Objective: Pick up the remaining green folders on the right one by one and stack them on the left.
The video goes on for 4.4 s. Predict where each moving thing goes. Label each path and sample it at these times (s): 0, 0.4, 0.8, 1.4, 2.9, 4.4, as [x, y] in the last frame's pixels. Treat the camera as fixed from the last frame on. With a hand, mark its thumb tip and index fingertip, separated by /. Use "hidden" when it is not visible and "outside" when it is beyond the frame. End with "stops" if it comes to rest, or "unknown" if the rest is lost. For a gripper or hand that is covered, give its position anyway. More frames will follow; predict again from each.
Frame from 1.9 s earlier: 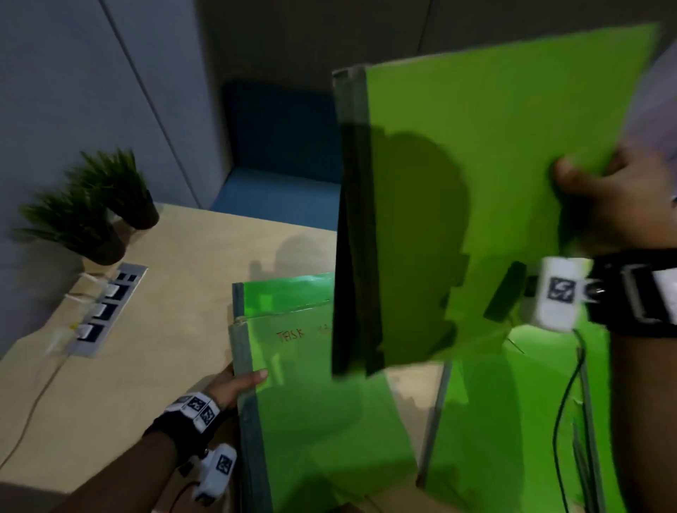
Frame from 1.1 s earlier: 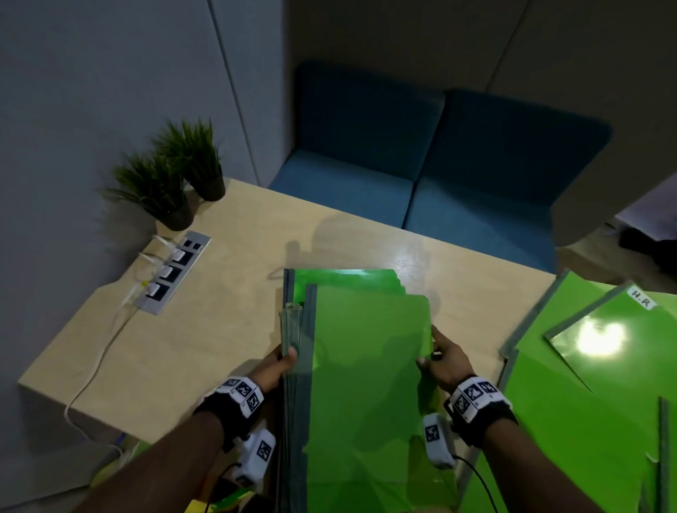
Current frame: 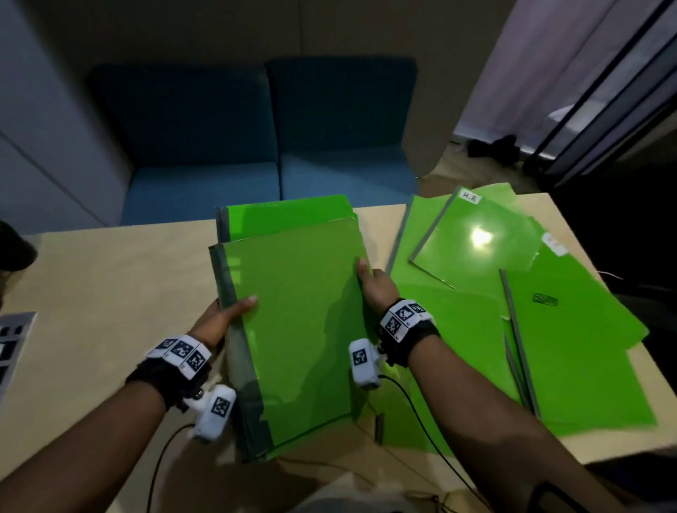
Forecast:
stack of green folders: [296, 323] [312, 337] [310, 344] [308, 343] [316, 350] [325, 348]
plain green folder with grey spine: [296, 333] [313, 343] [313, 346] [311, 344] [321, 351] hidden
green folder with black scribbled title: [571, 349] [571, 349] [569, 347] [552, 364] [459, 373] [331, 355]
left hand: [261, 301]/[254, 293] [281, 306]/[263, 313] [275, 309]/[252, 323] [280, 306]/[245, 319] [283, 311]/[256, 321] [285, 321]/[262, 322]
right hand: [361, 259]/[366, 276] [369, 286]/[383, 284] [551, 348]/[598, 346] [566, 380]/[624, 378] [480, 337]/[512, 321] [465, 279]/[478, 269]

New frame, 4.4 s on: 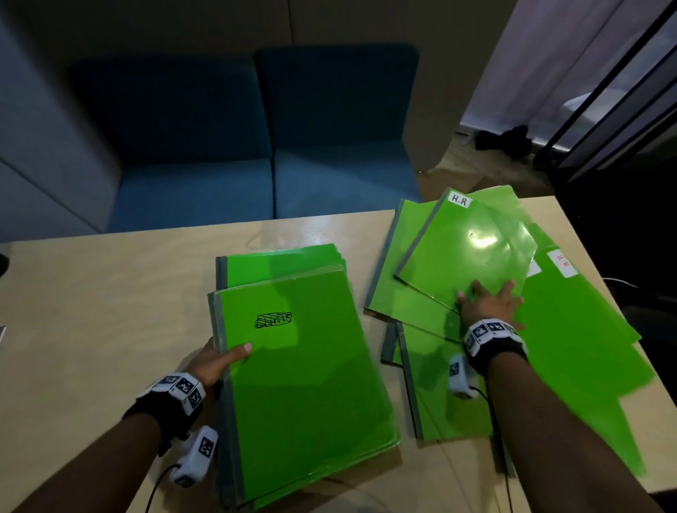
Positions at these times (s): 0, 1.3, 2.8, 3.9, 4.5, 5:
stack of green folders: [301, 370] [303, 371] [299, 372] [305, 369] [305, 371] [293, 401]
green folder with black H.R label: [465, 257] [429, 222] [303, 370] [311, 374] hidden hidden
green folder with blank label and red H.R tag: [577, 328] [577, 328] [538, 361] [477, 313] [309, 368] [292, 407]
left hand: [255, 344]/[238, 339] [254, 342]/[235, 333] [248, 342]/[239, 335] [251, 340]/[239, 332] [241, 334]/[228, 342] [246, 379]/[229, 356]
right hand: [457, 295]/[473, 284] [477, 239]/[498, 217] [533, 352]/[543, 371] [529, 290]/[535, 276] [350, 339]/[366, 325] [333, 309]/[352, 291]

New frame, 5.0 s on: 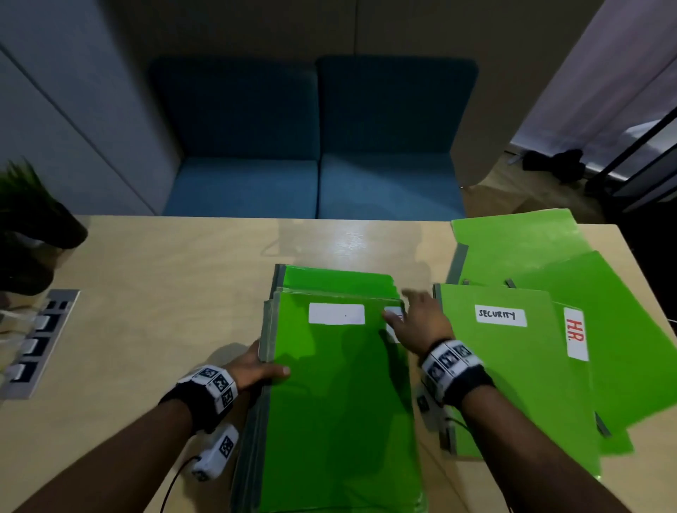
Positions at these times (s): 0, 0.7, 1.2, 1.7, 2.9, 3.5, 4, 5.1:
stack of green folders: [333, 397] [334, 406] [338, 403] [333, 401] [333, 437] [343, 410] [342, 407] [333, 399]
green folder with blank label and red H.R tag: [338, 402] [340, 418] [354, 423] [349, 422] [347, 489] hidden hidden hidden
green folder labelled SECURITY: [513, 370] [513, 370] [516, 375] [508, 383] [393, 347] [361, 424] [361, 426] [354, 420]
green folder with large red H.R. label: [577, 354] [577, 354] [577, 354] [570, 333] hidden hidden hidden hidden
green folder with red DOCUMENT label: hidden hidden hidden hidden [547, 385] [547, 385] [542, 379] [502, 335]
plain bright green folder: [619, 333] [619, 333] [619, 333] [619, 333] [619, 333] [619, 333] [619, 333] [507, 403]
left hand: [292, 369]/[274, 345] [304, 365]/[284, 352] [299, 366]/[284, 346] [287, 361]/[274, 348] [304, 364]/[278, 346] [284, 361]/[268, 351] [297, 358]/[277, 351] [277, 362]/[263, 350]
right hand: [382, 312]/[400, 297] [276, 322]/[292, 295] [533, 367]/[595, 375] [553, 358]/[569, 357] [438, 303]/[448, 286] [365, 328]/[375, 301] [438, 299]/[448, 287] [519, 395]/[581, 375]

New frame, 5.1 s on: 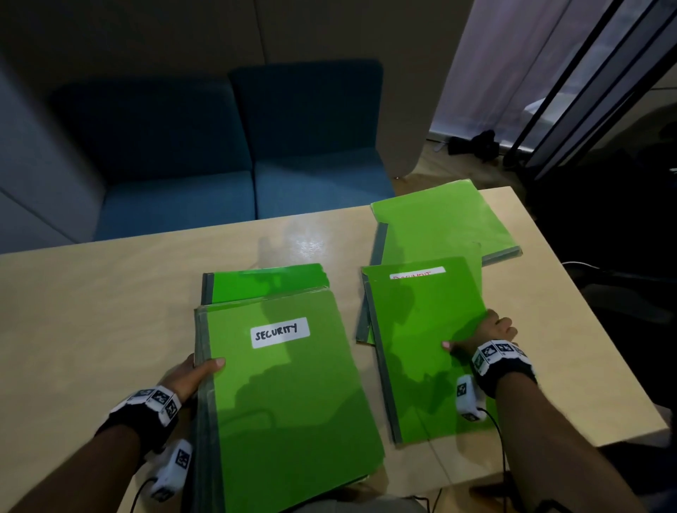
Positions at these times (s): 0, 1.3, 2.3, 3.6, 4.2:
plain bright green folder: [434, 354] [281, 397] [291, 383] [290, 379] [292, 373]
plain light green folder with grey spine: [423, 252] [423, 252] [413, 316] [438, 297] [432, 302]
plain light green folder with grey spine: [450, 222] [450, 222] [450, 222] [396, 214] [390, 218]
left hand: [217, 363]/[208, 358] [202, 354]/[206, 348] [233, 366]/[221, 347] [225, 369]/[223, 348] [230, 361]/[222, 355]
right hand: [445, 346]/[493, 317] [286, 312]/[305, 288] [450, 310]/[464, 301] [452, 260]/[463, 244] [427, 262]/[437, 233]

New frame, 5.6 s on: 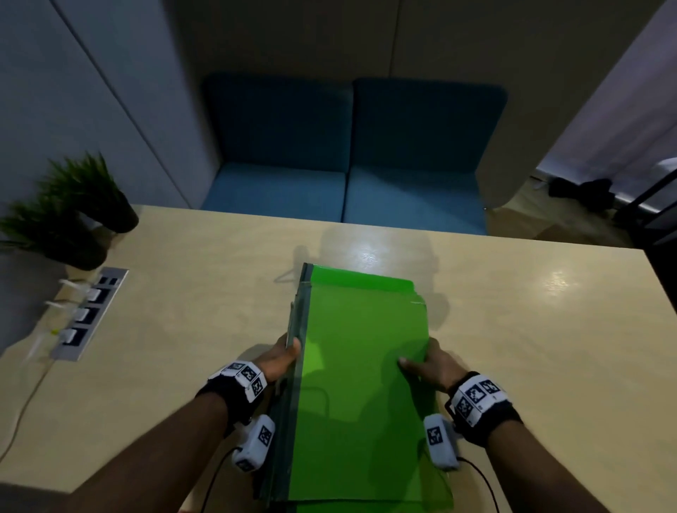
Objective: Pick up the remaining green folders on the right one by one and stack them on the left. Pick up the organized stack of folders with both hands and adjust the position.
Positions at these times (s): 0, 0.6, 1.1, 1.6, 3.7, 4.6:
stack of green folders: [358, 389] [358, 388] [358, 386] [369, 372] [360, 311] [132, 390]
plain light green folder with grey spine: [362, 393] [362, 397] [362, 398] [373, 387] [364, 341] [130, 398]
left hand: [318, 330]/[301, 339] [321, 354]/[300, 329] [320, 359]/[298, 331] [329, 361]/[308, 318] [313, 339]/[298, 302] [99, 353]/[83, 358]
right hand: [401, 361]/[418, 347] [318, 309]/[334, 295] [413, 301]/[441, 305] [419, 307]/[414, 324] [424, 256]/[420, 249] [172, 309]/[224, 347]

